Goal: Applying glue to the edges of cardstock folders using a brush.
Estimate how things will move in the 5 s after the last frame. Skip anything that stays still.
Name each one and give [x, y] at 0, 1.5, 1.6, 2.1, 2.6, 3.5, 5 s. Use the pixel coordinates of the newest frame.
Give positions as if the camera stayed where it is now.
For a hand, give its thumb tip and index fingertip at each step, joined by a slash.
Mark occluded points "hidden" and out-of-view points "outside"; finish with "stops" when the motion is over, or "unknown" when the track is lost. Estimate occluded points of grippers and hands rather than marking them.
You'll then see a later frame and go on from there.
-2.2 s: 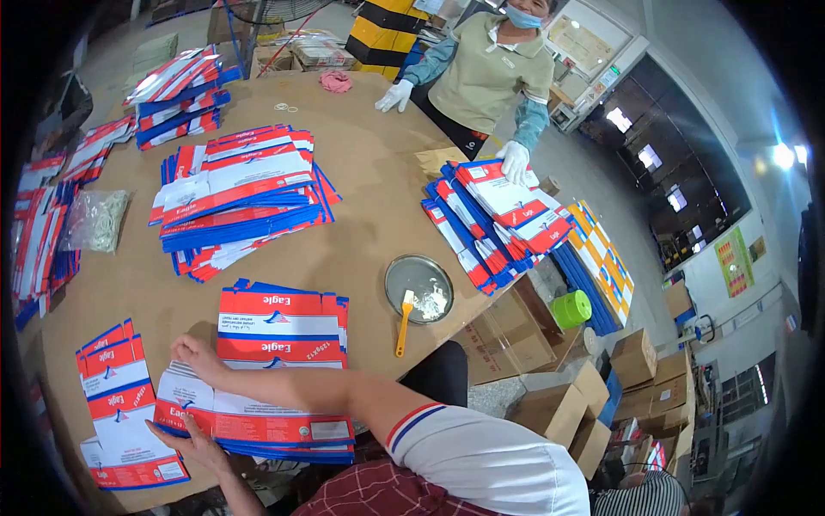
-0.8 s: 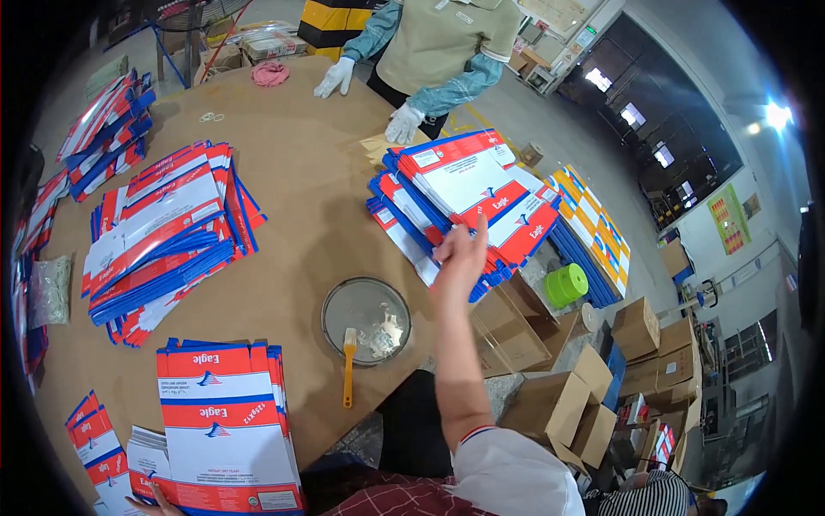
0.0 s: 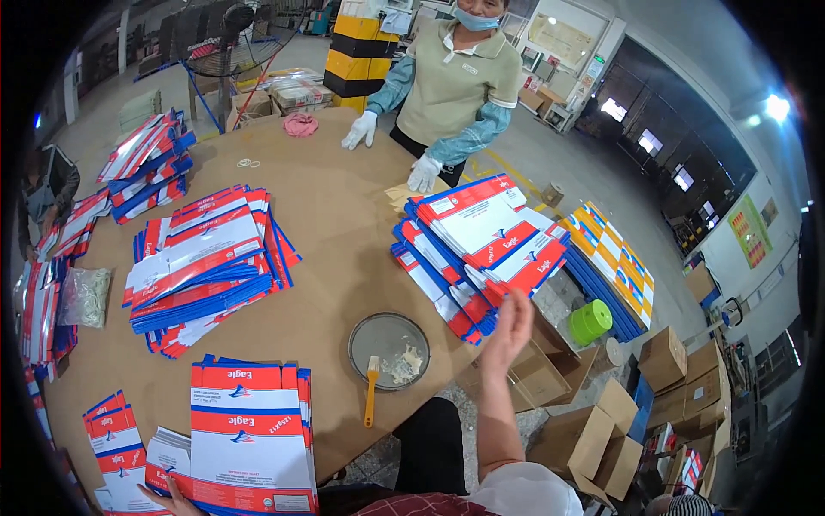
stack of red, white and blue cardstock folders: [245, 445] [242, 444] [244, 430] [232, 441] [191, 452] [347, 178] [375, 128]
left hand: [162, 479]/[140, 482] [151, 447]/[153, 433] [149, 427]/[152, 417] [143, 424]/[146, 404] [201, 485]/[160, 449] [320, 178]/[306, 180] [390, 436]/[398, 416]
right hand: [513, 302]/[521, 288] [312, 460]/[301, 450] [317, 452]/[306, 441] [321, 411]/[315, 381] [261, 385]/[247, 359] [375, 431]/[367, 420] [473, 307]/[468, 260]

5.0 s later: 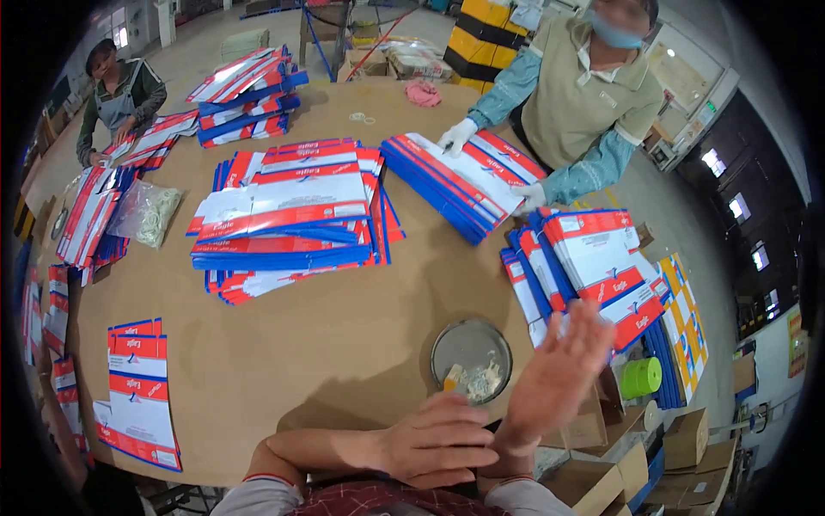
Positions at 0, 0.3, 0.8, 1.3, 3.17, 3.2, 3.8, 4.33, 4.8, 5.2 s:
left hand: [467, 470]/[489, 457] [393, 344]/[390, 324] [379, 294]/[382, 278] [381, 305]/[387, 302] [336, 283]/[375, 277] [331, 282]/[368, 274] [328, 278]/[362, 271] [350, 268]/[361, 259] [369, 271]/[390, 271] [375, 287]/[380, 280]
right hand: [595, 365]/[601, 313] [435, 196]/[448, 175] [467, 170]/[478, 161] [527, 147]/[531, 143] [407, 301]/[396, 273] [412, 295]/[407, 263] [389, 214]/[411, 196] [337, 252]/[355, 234] [266, 295]/[272, 281] [198, 333]/[201, 322]

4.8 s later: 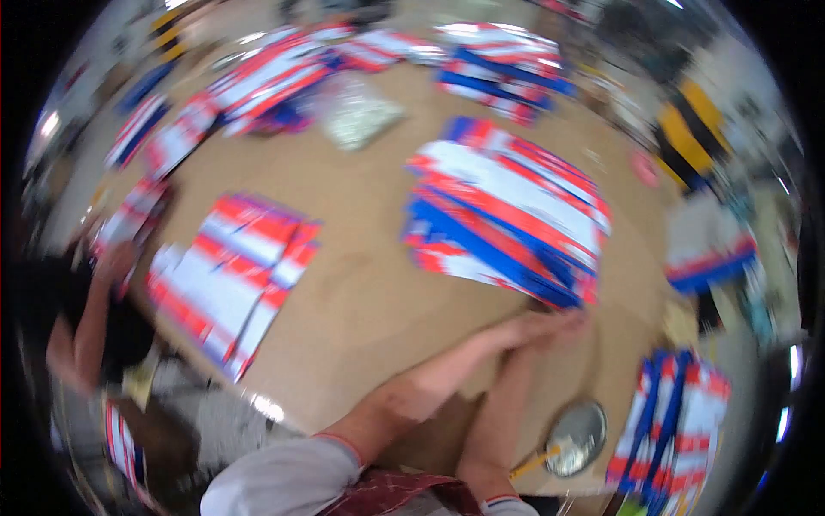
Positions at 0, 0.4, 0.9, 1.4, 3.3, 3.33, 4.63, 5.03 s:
left hand: [554, 314]/[565, 321] [556, 335]/[559, 328] [544, 345]/[554, 317] [544, 342]/[550, 314] [544, 342]/[550, 313] [544, 342]/[550, 313] [536, 324]/[540, 301] [541, 340]/[548, 319]
right hand: [441, 273]/[453, 261] [342, 266]/[348, 254] [566, 307]/[567, 302] [578, 311]/[578, 306] [573, 310]/[575, 305] [573, 309]/[575, 304] [565, 307]/[567, 301] [582, 315]/[583, 311]

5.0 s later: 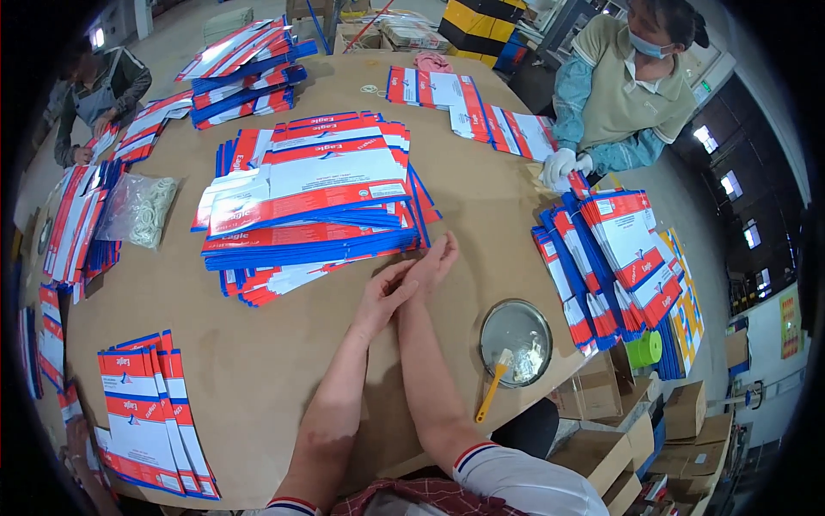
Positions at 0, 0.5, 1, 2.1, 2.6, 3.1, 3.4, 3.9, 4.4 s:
red, white and blue Eagle cardstock folder: [320, 170] [320, 170] [320, 170] [321, 170] [325, 232] [362, 385] [355, 398] [347, 393] [347, 393]
yellow-handled glue brush: [494, 386] [494, 386] [494, 386] [494, 386] [494, 386] [494, 386] [494, 386] [492, 379] [388, 453]
left hand: [415, 285]/[414, 261] [404, 276]/[406, 259] [401, 276]/[403, 259] [306, 229]/[279, 178] [281, 311]/[283, 283] [330, 474]/[314, 450] [293, 451]/[277, 428] [282, 453]/[277, 441] [291, 465]/[291, 462]
right hand: [444, 237]/[446, 232] [452, 240]/[455, 234] [450, 238]/[447, 230] [456, 238]/[457, 230] [490, 254]/[493, 242] [377, 431]/[373, 408] [430, 426]/[425, 410] [494, 395]/[486, 385] [403, 448]/[397, 449]

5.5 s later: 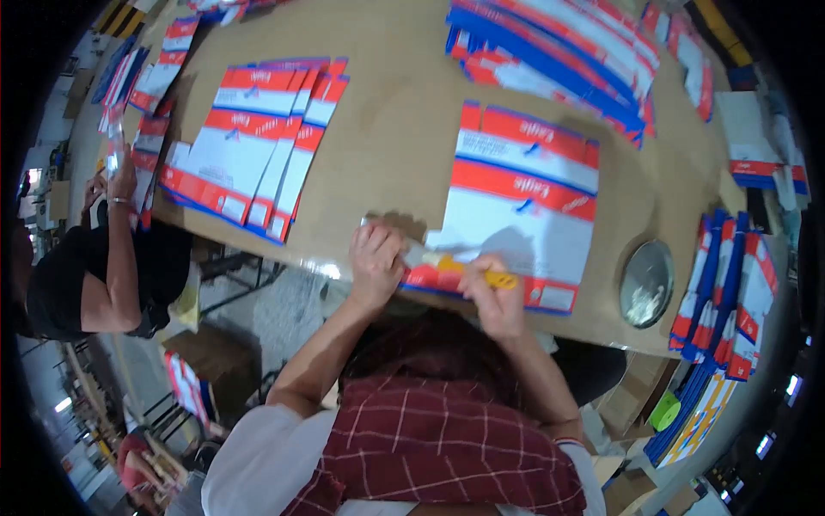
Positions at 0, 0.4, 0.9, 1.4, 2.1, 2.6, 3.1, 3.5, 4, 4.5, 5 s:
yellow-handled glue brush: [462, 268] [560, 271] hidden hidden hidden hidden [614, 307] [616, 316] [629, 325] [625, 320] [629, 336]
left hand: [391, 253]/[396, 249] [392, 255]/[394, 250] [427, 211]/[423, 201] [432, 201]/[429, 191] [421, 211]/[419, 198] [413, 224]/[415, 203] [378, 219]/[389, 195] [375, 213]/[387, 189] [394, 231]/[403, 206] [398, 227]/[408, 203] [383, 225]/[394, 201]
right hand: [471, 273]/[469, 278] [581, 275]/[579, 276] [540, 120]/[515, 111] [593, 123]/[575, 124] [615, 184]/[599, 194] [652, 290]/[636, 307] [629, 311]/[623, 312] [631, 318]/[623, 321] [640, 327]/[634, 330] [639, 327]/[635, 328] [641, 334]/[633, 338]

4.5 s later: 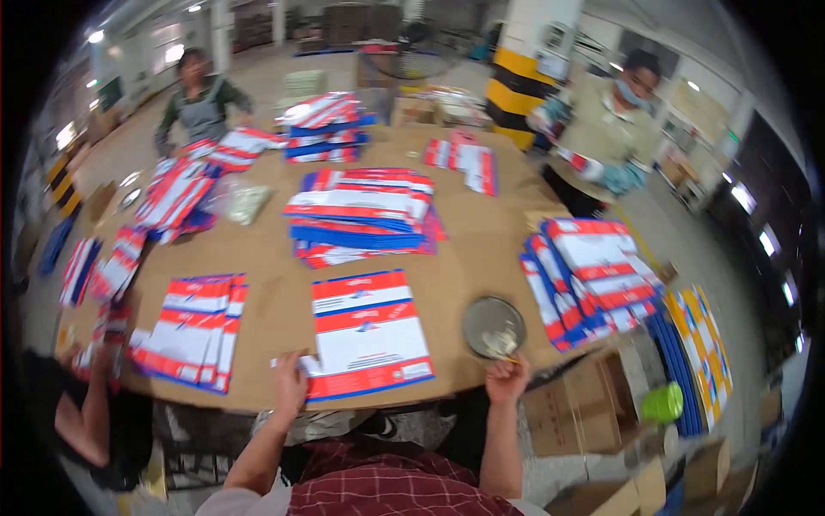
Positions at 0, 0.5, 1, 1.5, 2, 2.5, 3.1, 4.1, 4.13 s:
yellow-handled glue brush: [503, 360] [512, 366] [559, 350] [611, 338] [587, 373] [582, 371] [556, 360] [563, 312] [561, 314]
right hand: [521, 356]/[516, 359] [524, 359]/[518, 365] [564, 347]/[560, 352] [624, 347]/[618, 346] [599, 378]/[594, 377] [596, 375]/[591, 376] [569, 357]/[562, 362] [572, 314]/[565, 318] [562, 320]/[557, 321]

